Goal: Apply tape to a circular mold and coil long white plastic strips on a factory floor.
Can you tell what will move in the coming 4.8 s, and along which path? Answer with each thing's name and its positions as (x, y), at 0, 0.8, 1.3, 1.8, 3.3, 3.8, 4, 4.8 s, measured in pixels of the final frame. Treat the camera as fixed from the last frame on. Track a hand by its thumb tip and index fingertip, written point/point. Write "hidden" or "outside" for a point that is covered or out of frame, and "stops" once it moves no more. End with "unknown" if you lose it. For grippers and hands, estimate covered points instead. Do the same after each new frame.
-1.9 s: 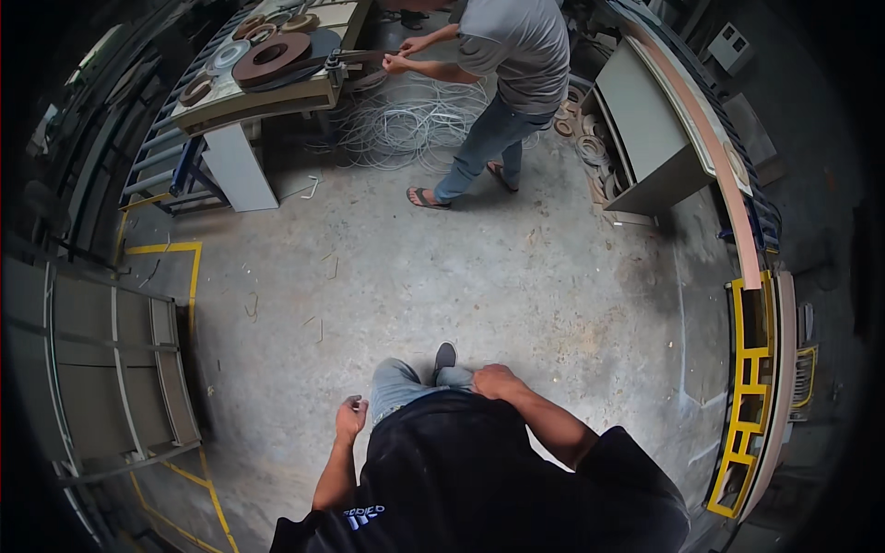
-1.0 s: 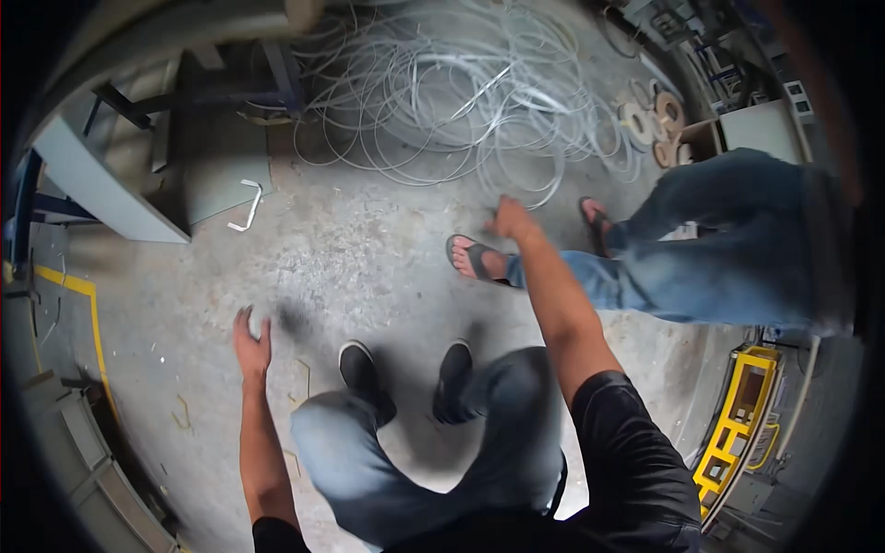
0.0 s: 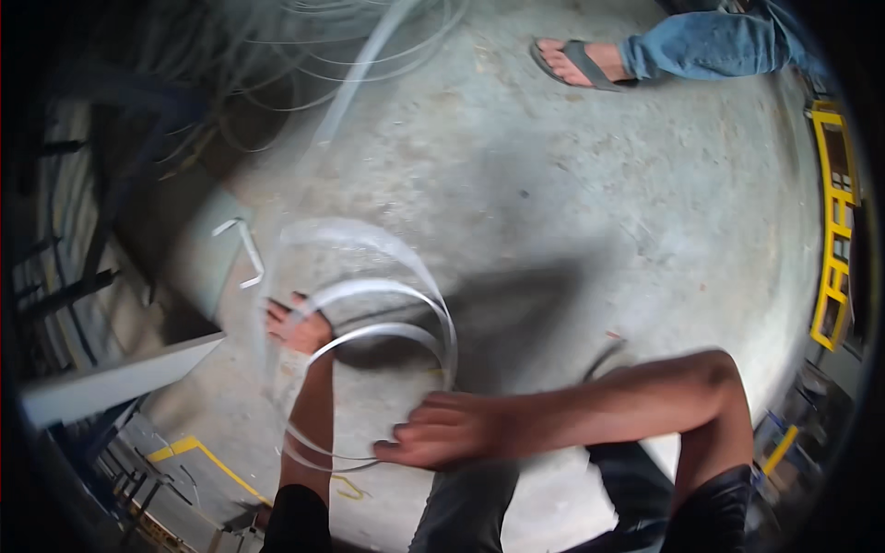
long white plastic strip: (366, 332) (545, 458) (558, 436) (603, 492) (563, 479) (546, 504) (563, 472) (582, 427)
left hand: (296, 291)/(265, 297) (475, 428)/(470, 410) (510, 392)/(508, 381) (574, 453)/(554, 431) (540, 453)/(565, 441) (578, 454)/(607, 455) (579, 441)/(606, 445) (567, 381)/(572, 362)
right hand: (404, 427)/(385, 415) (570, 437)/(585, 423) (618, 397)/(615, 390) (648, 468)/(649, 459) (557, 460)/(538, 455) (583, 464)/(567, 454) (581, 435)/(571, 431) (594, 414)/(617, 404)

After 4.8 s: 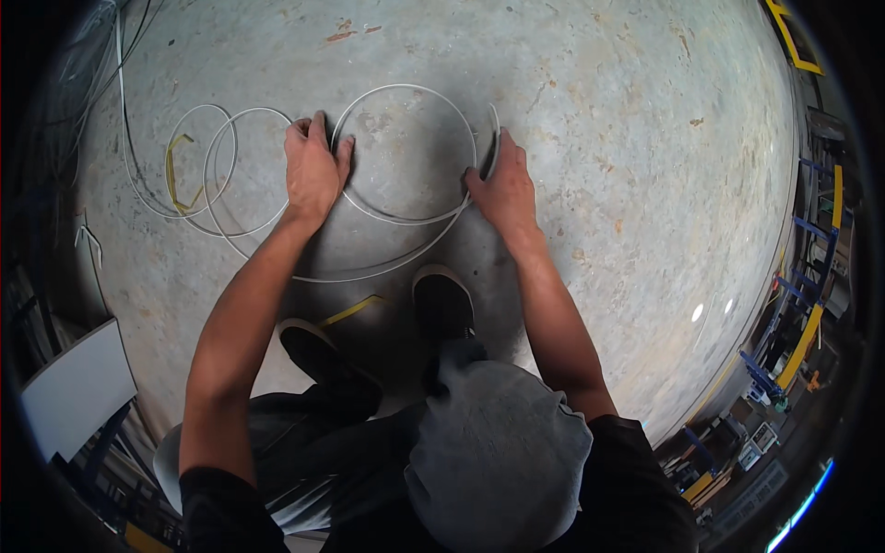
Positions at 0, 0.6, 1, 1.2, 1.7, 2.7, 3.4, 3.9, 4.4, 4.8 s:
long white plastic strip: (394, 173) (410, 182) (409, 184) (410, 190) (413, 195) (396, 191) (386, 169) (401, 160) (412, 176) (420, 182)
left hand: (351, 138)/(332, 110) (364, 115)/(366, 107) (376, 111)/(375, 101) (377, 115)/(376, 101) (428, 191)/(431, 162) (426, 258)/(440, 238) (423, 244)/(429, 233) (425, 245)/(444, 225) (423, 248)/(439, 226) (413, 240)/(422, 222)
right hand: (472, 170)/(504, 138) (472, 159)/(483, 146) (471, 155)/(484, 139) (471, 154)/(482, 136) (477, 148)/(490, 137) (452, 164)/(442, 140) (482, 201)/(456, 179) (377, 80)/(364, 66) (410, 121)/(399, 116) (402, 121)/(389, 118)

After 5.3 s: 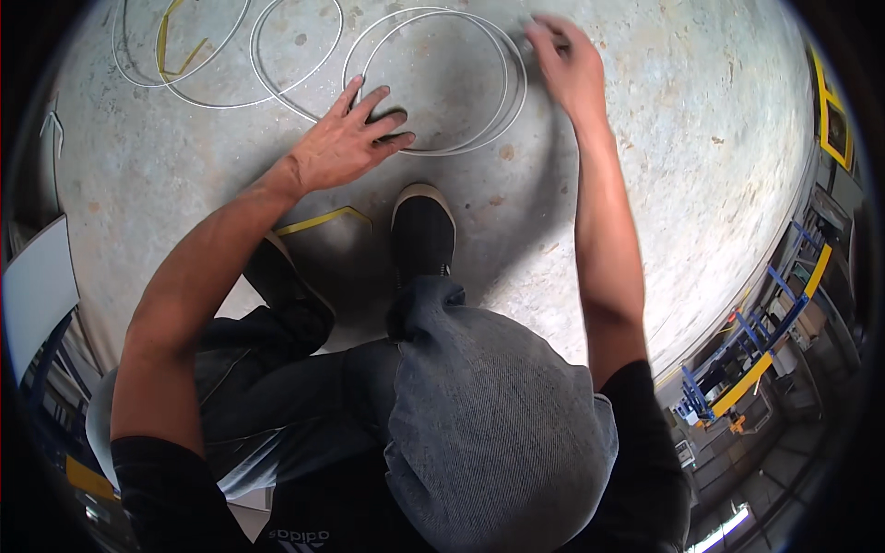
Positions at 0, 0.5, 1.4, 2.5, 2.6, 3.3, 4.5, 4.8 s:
long white plastic strip: (426, 83) (414, 93) (401, 89) (413, 100) (416, 100) (432, 123) (433, 113) (439, 108)
left hand: (381, 149)/(408, 135) (385, 148)/(412, 133) (371, 140)/(413, 127) (361, 135)/(409, 138) (362, 135)/(410, 138) (364, 151)/(405, 152) (363, 147)/(391, 145) (367, 148)/(394, 142)
right hand: (518, 34)/(525, 22) (493, 84)/(497, 69) (487, 62)/(498, 37) (451, 26)/(437, 12) (441, 21)/(425, 6) (409, 48)/(418, 45) (435, 48)/(421, 14) (554, 78)/(565, 61)

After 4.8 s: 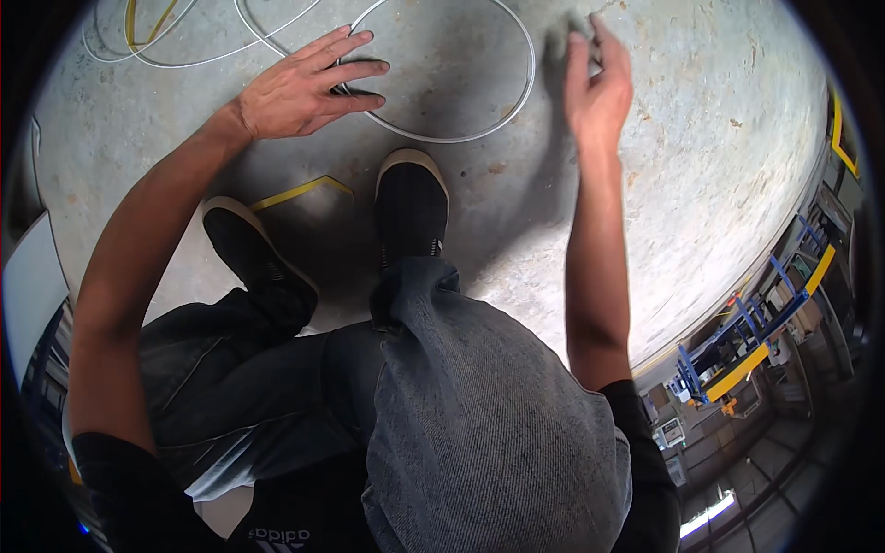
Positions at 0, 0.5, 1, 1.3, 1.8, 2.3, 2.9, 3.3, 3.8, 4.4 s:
long white plastic strip: (431, 64) (435, 43) (432, 36) (434, 19) (424, 14) (422, 5) (422, 7) outside (456, 31) (455, 48)
left hand: (348, 110)/(378, 103) (391, 107)/(421, 101) (401, 105)/(430, 95) (380, 86)/(403, 72) (406, 91)/(419, 76) (406, 91)/(420, 78) (403, 91)/(418, 79) (398, 67)/(414, 58) (383, 66)/(393, 54) (381, 79)/(395, 55)
right hand: (566, 34)/(579, 16) outside (471, 114)/(464, 93) (531, 72)/(513, 58) (450, 90)/(454, 75) (455, 79)/(461, 64) (450, 95)/(444, 78) (522, 47)/(499, 23) (554, 84)/(534, 64) (495, 101)/(477, 83)

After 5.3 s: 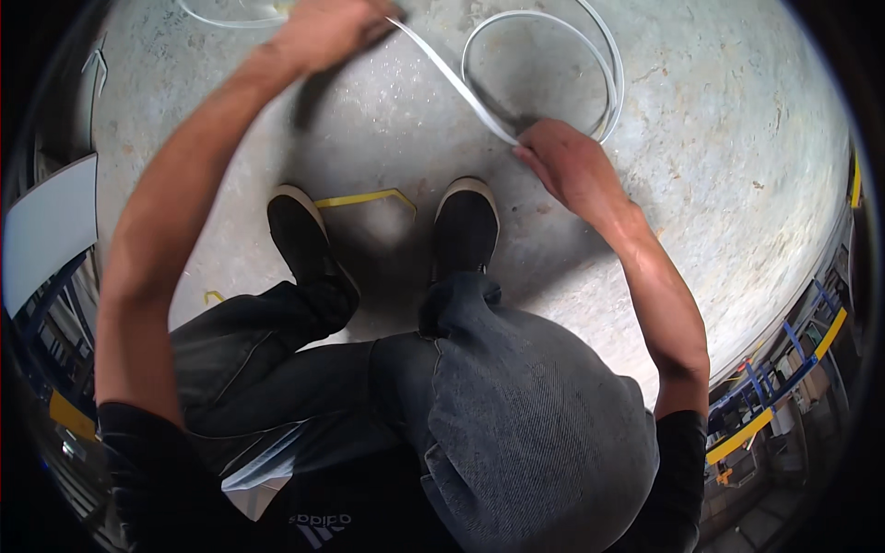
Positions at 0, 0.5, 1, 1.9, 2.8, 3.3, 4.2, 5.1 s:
long white plastic strip: (526, 80) (534, 85) (539, 64) (530, 93) (519, 104) (533, 84) (531, 80) (521, 91)
left hand: (384, 33)/(391, 22) (218, 238)/(207, 187) (481, 147)/(522, 125) (486, 136)/(507, 137) (505, 141)/(525, 137) (507, 141)/(530, 135) (490, 134)/(507, 127) (458, 104)/(491, 104)
right hand: (525, 153)/(532, 146) (517, 139)/(523, 139) (512, 140)/(518, 131) (581, 50)/(580, 42) (536, 33)/(519, 14) (541, 148)/(543, 133) (524, 153)/(515, 131) (547, 150)/(551, 131)

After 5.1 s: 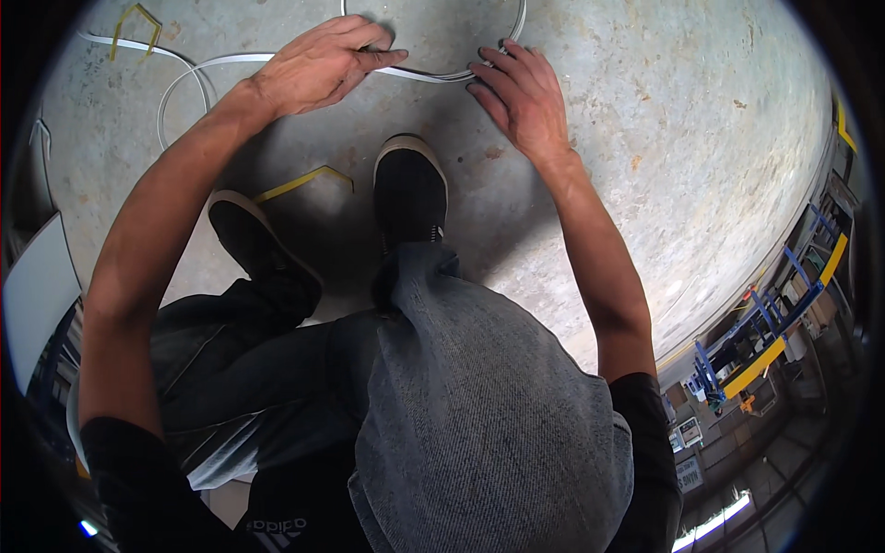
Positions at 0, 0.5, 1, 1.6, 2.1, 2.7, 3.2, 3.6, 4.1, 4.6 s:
long white plastic strip: (431, 30) (414, 33) (416, 58) (372, 27) (387, 1) (404, 6) (385, 10) stops
left hand: (363, 63)/(401, 52) (357, 75)/(400, 67) (361, 62)/(371, 53) (371, 68)/(381, 43) (297, 12)/(285, 11) outside (325, 23)/outside (334, 46)/(322, 47) (389, 25)/(385, 14) (373, 44)/(378, 38)
right hand: (479, 87)/(476, 65) (459, 84)/(448, 70) (487, 66)/(469, 56) (440, 81)/(425, 74) (427, 84)/(417, 78) (425, 85)/(411, 76) (426, 84)/(414, 77) (428, 88)/(418, 80) (429, 91)/(415, 80) (422, 85)/(416, 77)

